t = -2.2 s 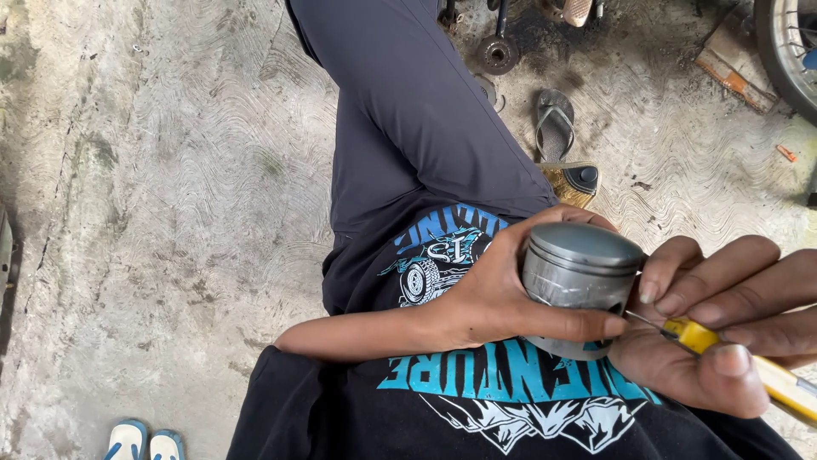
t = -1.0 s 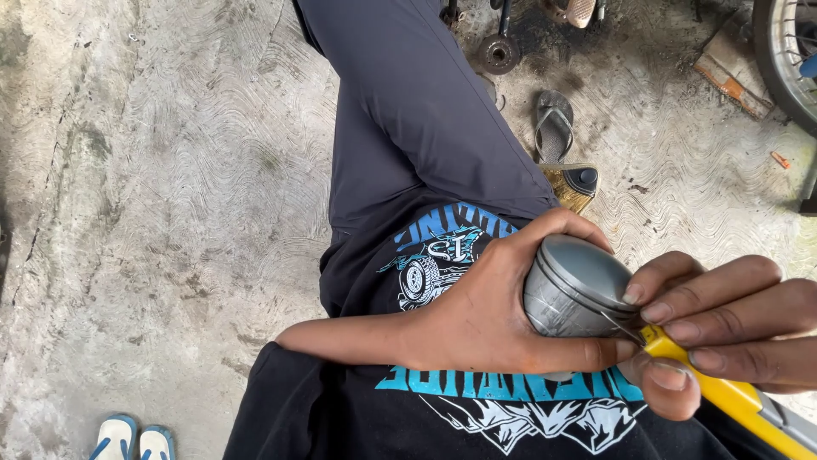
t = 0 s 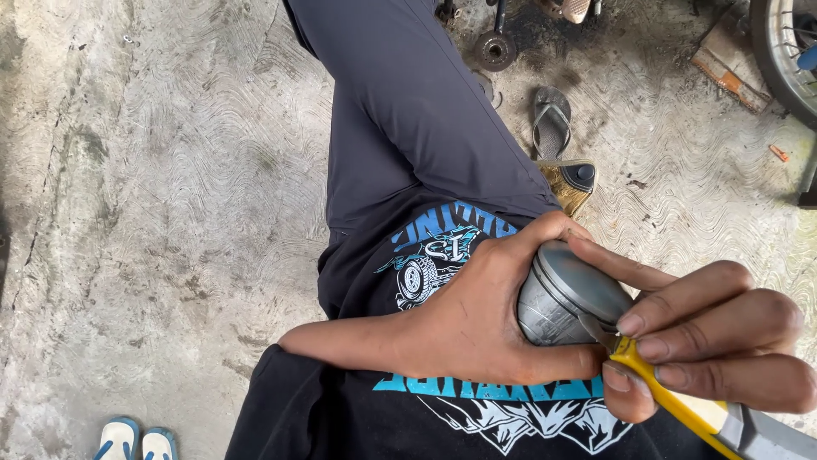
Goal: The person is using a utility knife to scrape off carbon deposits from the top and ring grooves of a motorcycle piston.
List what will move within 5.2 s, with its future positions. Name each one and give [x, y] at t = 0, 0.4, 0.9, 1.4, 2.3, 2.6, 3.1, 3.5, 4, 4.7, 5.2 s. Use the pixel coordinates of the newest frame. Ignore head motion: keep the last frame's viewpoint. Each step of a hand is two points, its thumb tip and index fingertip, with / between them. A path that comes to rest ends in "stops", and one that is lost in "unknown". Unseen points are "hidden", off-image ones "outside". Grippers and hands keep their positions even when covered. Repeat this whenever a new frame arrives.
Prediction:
silver metal piston: [569, 295] [573, 292] [575, 299] [578, 305] [576, 315] [584, 307] [583, 301] [578, 313] [578, 301] stops
yellow utility knife: [692, 411] [692, 411] [694, 398] [711, 412] [712, 425] [706, 418] [692, 412] [743, 394] [729, 413] [733, 396] [751, 390]
left hand: [586, 364]/[589, 262] [593, 358]/[586, 258] [603, 353]/[587, 268] [599, 364]/[612, 286] [600, 380]/[618, 303] [607, 372]/[623, 284] [615, 355]/[615, 266] [594, 371]/[610, 295] [595, 362]/[605, 265] [603, 353]/[601, 250] [595, 362]/[614, 246]
right hand: [619, 386]/[685, 381] [619, 386]/[685, 389] [608, 376]/[666, 369] [641, 396]/[695, 389] [683, 386]/[682, 360] [651, 391]/[688, 398] [627, 386]/[671, 389] [668, 386]/[719, 380] [674, 404]/[705, 395] [653, 367]/[704, 372] [686, 356]/[730, 364]

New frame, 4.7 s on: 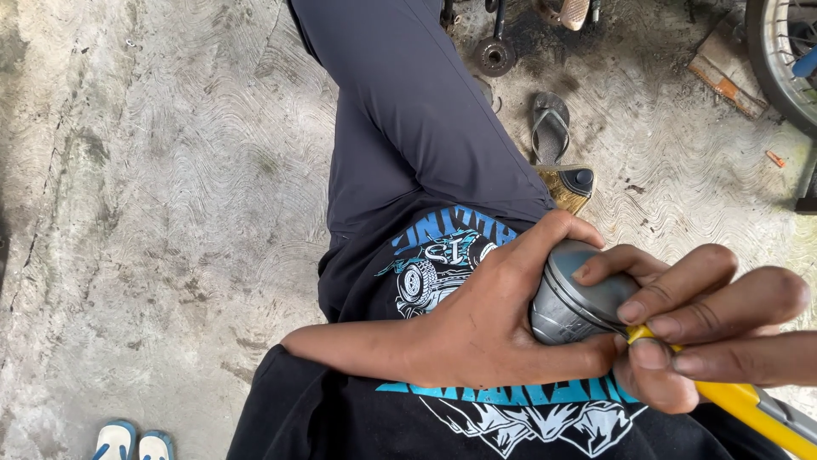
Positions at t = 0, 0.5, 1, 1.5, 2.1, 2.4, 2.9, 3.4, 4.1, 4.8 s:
silver metal piston: [580, 296] [584, 301] [586, 283] [588, 290] [580, 289] [581, 289] [579, 283] [578, 276] [581, 288] [585, 288]
yellow utility knife: [733, 396] [750, 390] [756, 388] [750, 417] [733, 429] [729, 433] [718, 426] [706, 420] [721, 409] [751, 404]
left hand: [604, 354]/[602, 252] [596, 363]/[615, 248] [601, 343]/[623, 269] [607, 358]/[621, 267] [616, 353]/[604, 241] [615, 354]/[603, 239] [605, 329]/[589, 220] [596, 322]/[579, 206] [607, 327]/[596, 220] [626, 344]/[601, 241]
right hand: [653, 368]/[703, 372] [686, 357]/[729, 364] [701, 351]/[736, 364] [698, 382]/[722, 395] [687, 394]/[722, 402] [680, 427]/[708, 405] [655, 404]/[696, 400] [638, 380]/[687, 396] [655, 368]/[701, 381] [705, 368]/[732, 376]

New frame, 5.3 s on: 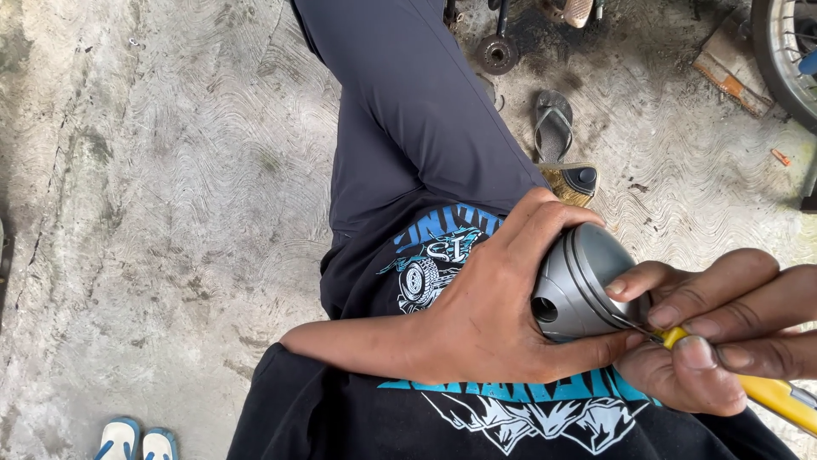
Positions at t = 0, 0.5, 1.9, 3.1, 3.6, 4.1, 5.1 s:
silver metal piston: [586, 285] [590, 287] [586, 288] [582, 282] [575, 269] [580, 277] [583, 293]
yellow utility knife: [761, 390] [753, 391] [702, 418] [704, 413] [690, 392] [702, 390] [746, 404]
left hand: [622, 344]/[602, 227] [621, 353]/[606, 230] [615, 339]/[591, 213] [613, 334]/[588, 211] [604, 315]/[577, 197] [598, 333]/[595, 201] [614, 366]/[626, 232]
right hand: [721, 358]/[741, 363] [707, 356]/[737, 366] [632, 369]/[679, 375] [635, 371]/[683, 377] [616, 342]/[662, 354] [633, 340]/[684, 344] [666, 373]/[711, 374]

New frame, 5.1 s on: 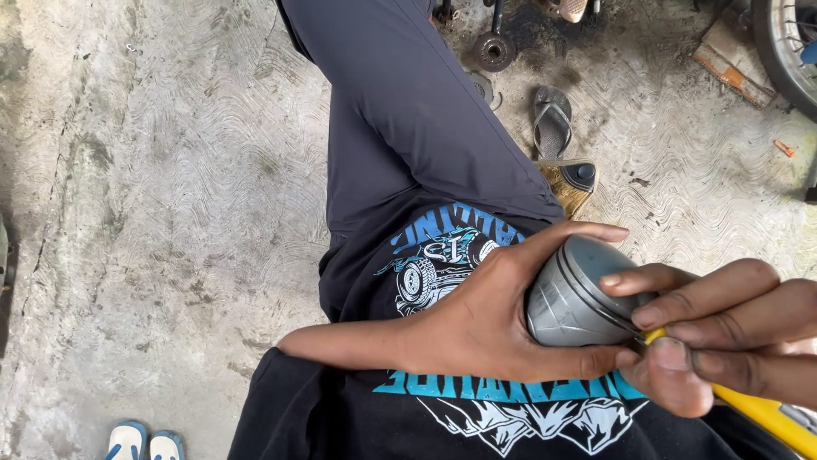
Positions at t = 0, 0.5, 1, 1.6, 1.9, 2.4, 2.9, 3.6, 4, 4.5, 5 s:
silver metal piston: [580, 294] [570, 290] [584, 299] [594, 274] [583, 267] [589, 277] [581, 282] [583, 277] [587, 282] [596, 282] [585, 277]
yellow utility knife: [747, 405] [679, 408] [725, 420] [776, 371] [772, 361] [772, 365] [754, 374] [746, 387] [770, 385] [778, 392] [692, 394]
left hand: [610, 368]/[623, 231] [592, 340]/[589, 225] [607, 357]/[605, 233] [608, 348]/[613, 206] [614, 333]/[607, 198] [580, 314]/[595, 191] [608, 343]/[621, 208] [612, 314]/[608, 209] [612, 346]/[621, 218] [607, 342]/[621, 223] [609, 332]/[608, 229]
right hand: [666, 373]/[711, 375] [598, 366]/[643, 366] [649, 387]/[684, 382] [740, 358]/[764, 346] [729, 339]/[752, 342] [726, 363]/[752, 341] [697, 328]/[736, 346] [715, 364]/[732, 354] [737, 347]/[758, 354] [749, 335]/[774, 344] [638, 357]/[679, 359]

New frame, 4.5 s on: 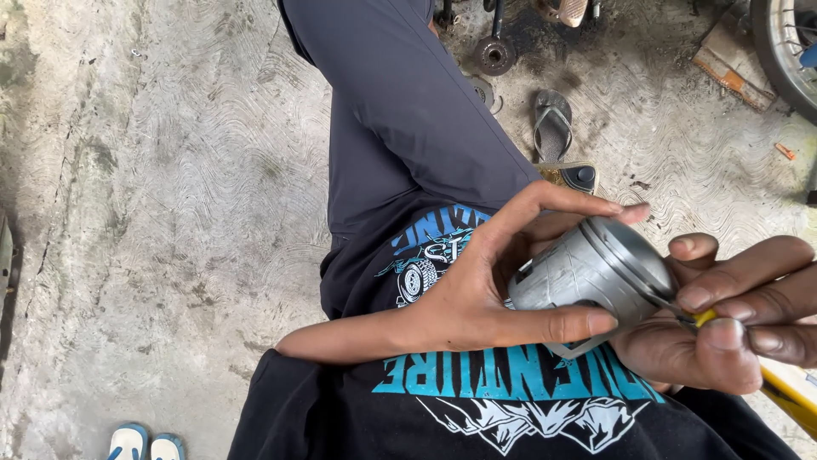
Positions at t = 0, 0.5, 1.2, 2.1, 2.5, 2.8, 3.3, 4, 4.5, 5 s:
silver metal piston: [588, 279] [578, 274] [592, 300] [597, 311] [596, 312] [593, 312] [584, 309] [578, 303] stops
yellow utility knife: [774, 387] [685, 390] [743, 417] [737, 435] [714, 431] [729, 435] [729, 439] [724, 439] [729, 441] [715, 435]
left hand: [600, 338]/[612, 220] [604, 329]/[599, 226] [590, 372]/[624, 240] [599, 350]/[624, 270] [604, 344]/[622, 269] [598, 359]/[617, 266] [594, 362]/[607, 255] [584, 367]/[595, 249] [581, 369]/[586, 254] [578, 361]/[586, 240]
right hand: [744, 331]/[768, 339] [631, 353]/[672, 354] [709, 410]/[684, 364] [711, 403]/[713, 412] [644, 394]/[699, 406] [690, 386]/[704, 399] [691, 381]/[686, 378] [681, 376]/[689, 377] [663, 363]/[646, 344] [635, 379]/[684, 391]

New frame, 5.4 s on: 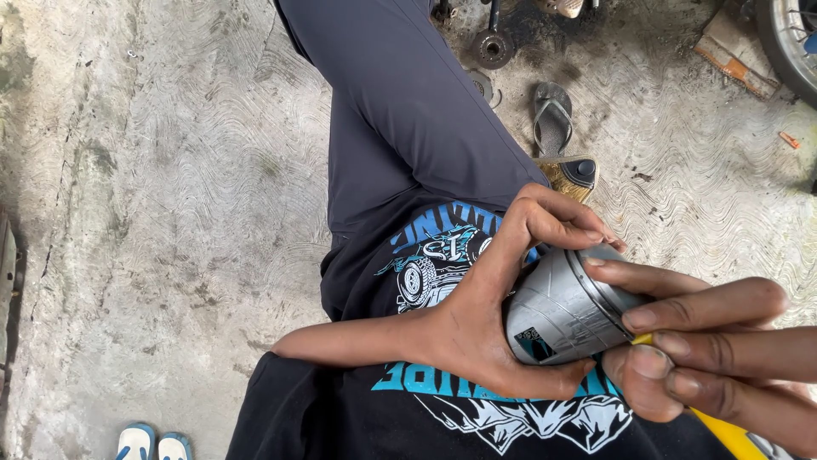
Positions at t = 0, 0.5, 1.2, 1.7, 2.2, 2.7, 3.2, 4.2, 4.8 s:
silver metal piston: [573, 305] [571, 307] [577, 310] [572, 305] [572, 306] [570, 305] [567, 305] [570, 307] [563, 278]
yellow utility knife: [720, 431] [740, 439] [760, 454] [736, 435] [751, 444] [764, 443] [730, 444] [770, 441] [739, 413]
left hand: [584, 363]/[587, 246] [581, 373]/[591, 245] [568, 372]/[593, 249] [578, 370]/[589, 243] [555, 365]/[589, 249] [553, 366]/[594, 247] [569, 372]/[588, 246] [540, 346]/[588, 241] [590, 336]/[605, 215]
right hand: [644, 383]/[685, 390] [668, 375]/[702, 393] [646, 386]/[662, 349] [654, 387]/[691, 402] [678, 374]/[657, 353] [679, 387]/[668, 370] [636, 392]/[678, 412] [683, 412]/[731, 416] [649, 346]/[699, 382]

